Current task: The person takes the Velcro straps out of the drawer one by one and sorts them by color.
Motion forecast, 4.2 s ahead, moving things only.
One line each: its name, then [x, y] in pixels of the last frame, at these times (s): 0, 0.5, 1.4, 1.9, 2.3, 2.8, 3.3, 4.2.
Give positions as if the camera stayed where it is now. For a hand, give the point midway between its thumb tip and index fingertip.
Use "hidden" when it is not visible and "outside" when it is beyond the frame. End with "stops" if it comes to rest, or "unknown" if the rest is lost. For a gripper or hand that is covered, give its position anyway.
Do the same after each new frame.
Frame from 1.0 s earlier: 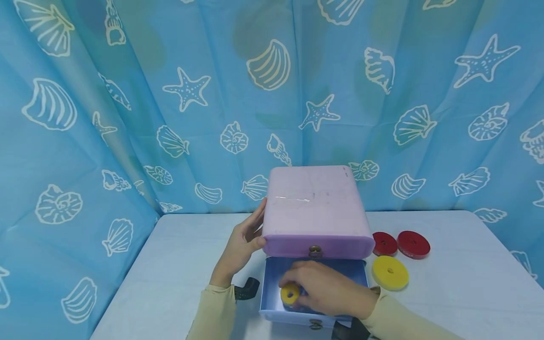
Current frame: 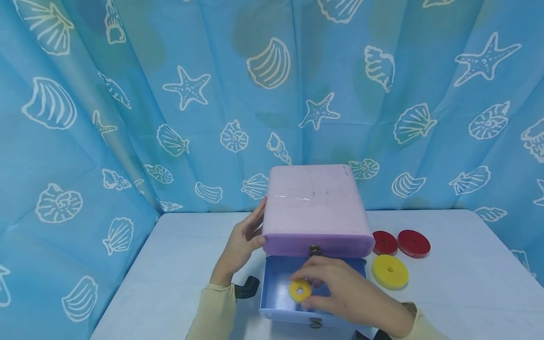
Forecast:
small yellow Velcro roll: [300, 290] [312, 288] [342, 284] [359, 280] [373, 275] [389, 268] [401, 260] [415, 261]
right hand: [297, 287] [309, 286] [337, 282] [354, 274] [368, 271] [381, 265] [393, 259] [410, 259]

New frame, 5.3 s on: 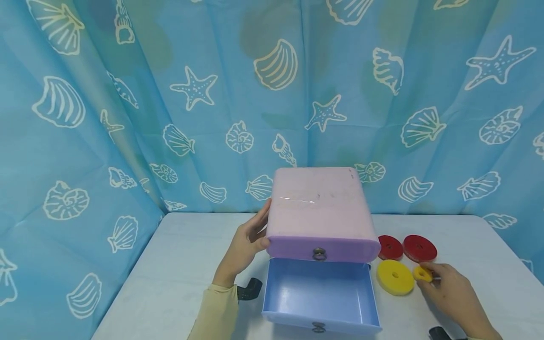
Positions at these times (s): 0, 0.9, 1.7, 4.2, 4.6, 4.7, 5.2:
right hand: [418, 273] [420, 268] [402, 265] unknown

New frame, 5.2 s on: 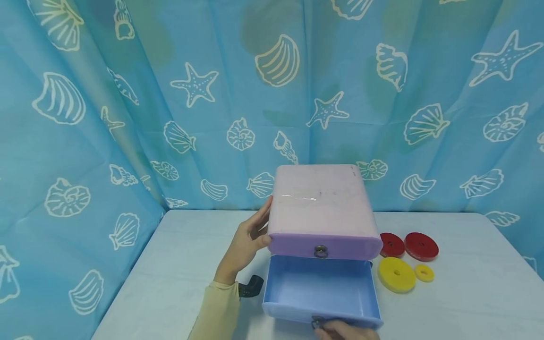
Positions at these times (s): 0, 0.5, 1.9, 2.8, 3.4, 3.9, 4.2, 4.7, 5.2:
light blue plastic drawer: [321, 289] [321, 287] [320, 271] [321, 267] stops
right hand: [319, 326] [319, 319] [318, 277] [319, 270] [319, 269] [322, 277] [321, 283] [318, 284] [317, 287]

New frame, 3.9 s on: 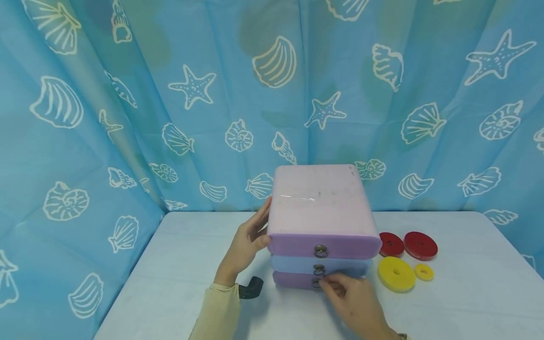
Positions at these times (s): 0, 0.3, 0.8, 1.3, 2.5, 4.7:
right hand: [322, 277] [321, 283] [318, 284] [317, 287] [318, 302] unknown

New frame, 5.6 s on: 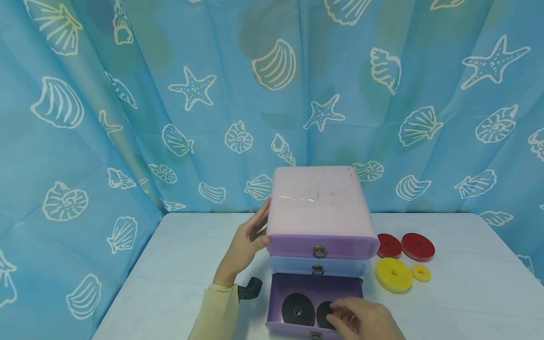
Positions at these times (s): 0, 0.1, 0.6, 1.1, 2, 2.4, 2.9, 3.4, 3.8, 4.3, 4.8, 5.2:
black Velcro roll: [328, 315] [328, 315] [328, 315] [328, 315] [334, 316] [335, 312] [339, 309] [345, 304] [352, 304] [366, 306] [381, 309] [391, 307]
right hand: [330, 308] [332, 303] [335, 293] [333, 301] [332, 314] [332, 311] [338, 306] [344, 302] [352, 301] [365, 302] [380, 305] [388, 305]

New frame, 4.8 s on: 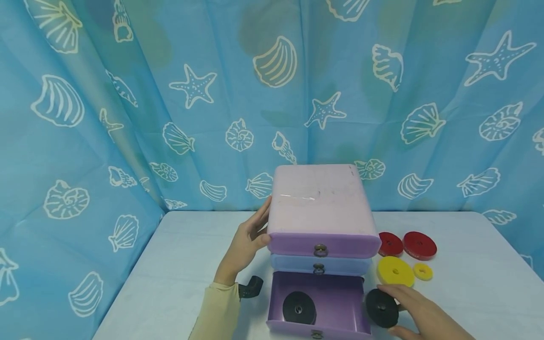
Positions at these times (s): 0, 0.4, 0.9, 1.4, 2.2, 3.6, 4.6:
black Velcro roll: [382, 308] [393, 306] [399, 307] stops
right hand: [381, 304] [389, 304] [396, 305] [398, 306] [400, 307] [382, 293] [331, 295]

